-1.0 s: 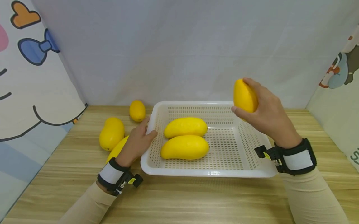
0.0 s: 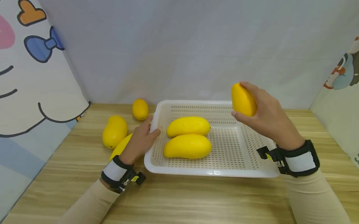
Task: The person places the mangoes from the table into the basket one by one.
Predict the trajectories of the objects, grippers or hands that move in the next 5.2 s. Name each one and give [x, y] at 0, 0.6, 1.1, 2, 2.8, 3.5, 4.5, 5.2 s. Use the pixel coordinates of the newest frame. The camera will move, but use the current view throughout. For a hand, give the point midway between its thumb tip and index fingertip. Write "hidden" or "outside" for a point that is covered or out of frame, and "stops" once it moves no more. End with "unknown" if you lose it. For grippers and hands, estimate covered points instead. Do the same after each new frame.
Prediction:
small orange-yellow mango: [244, 101] [240, 107] [232, 114] [222, 121] [222, 125] [223, 127] [223, 130] [223, 130]
right hand: [231, 100] [227, 107] [221, 114] [214, 121] [216, 124] [217, 127] [216, 130] [216, 130]

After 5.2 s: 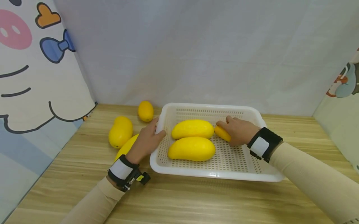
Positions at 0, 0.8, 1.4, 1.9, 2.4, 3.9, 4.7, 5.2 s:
right hand: [219, 134] [220, 132] [220, 131] [217, 129] [217, 125] [233, 106] [253, 104] [265, 107]

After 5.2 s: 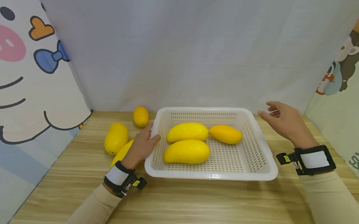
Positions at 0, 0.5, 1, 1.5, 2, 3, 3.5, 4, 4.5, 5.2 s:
left hand: [158, 127] [158, 126] [158, 127] [158, 127] [158, 127] [158, 127] [158, 126] [157, 125] [151, 121] [142, 111]
right hand: [256, 108] [258, 111] [256, 113] [250, 116] [242, 119] [241, 123] stops

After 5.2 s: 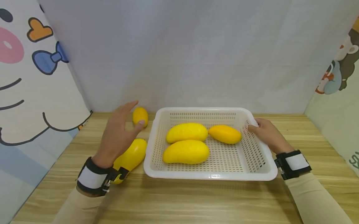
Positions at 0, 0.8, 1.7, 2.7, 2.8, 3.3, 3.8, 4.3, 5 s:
left hand: [141, 112] [131, 115] [140, 128] [145, 136] [145, 137] [142, 143] [142, 145] [146, 144] [146, 147]

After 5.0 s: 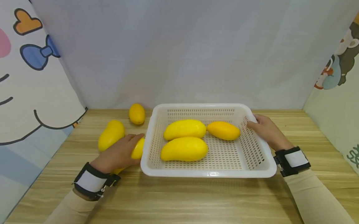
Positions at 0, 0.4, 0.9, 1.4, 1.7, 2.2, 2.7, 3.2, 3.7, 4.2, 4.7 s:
large yellow mango: [128, 154] [128, 155] [127, 152] [125, 149] [123, 148] [122, 145] [122, 142] [124, 138] [127, 137] [129, 135] [133, 136]
left hand: [143, 145] [144, 145] [142, 143] [139, 139] [138, 137] [136, 133] [135, 130] [136, 125] [138, 125] [140, 124] [145, 125]

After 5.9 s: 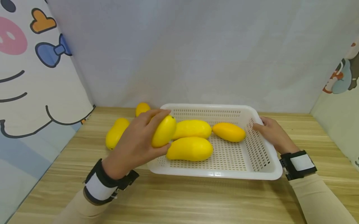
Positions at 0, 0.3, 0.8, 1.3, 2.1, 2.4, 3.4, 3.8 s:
large yellow mango: [157, 136] [161, 136] [166, 136] [169, 135] [177, 131] [190, 130] [219, 129] [230, 133]
left hand: [168, 127] [172, 128] [176, 127] [178, 127] [187, 127] [199, 127] [226, 129] [235, 134]

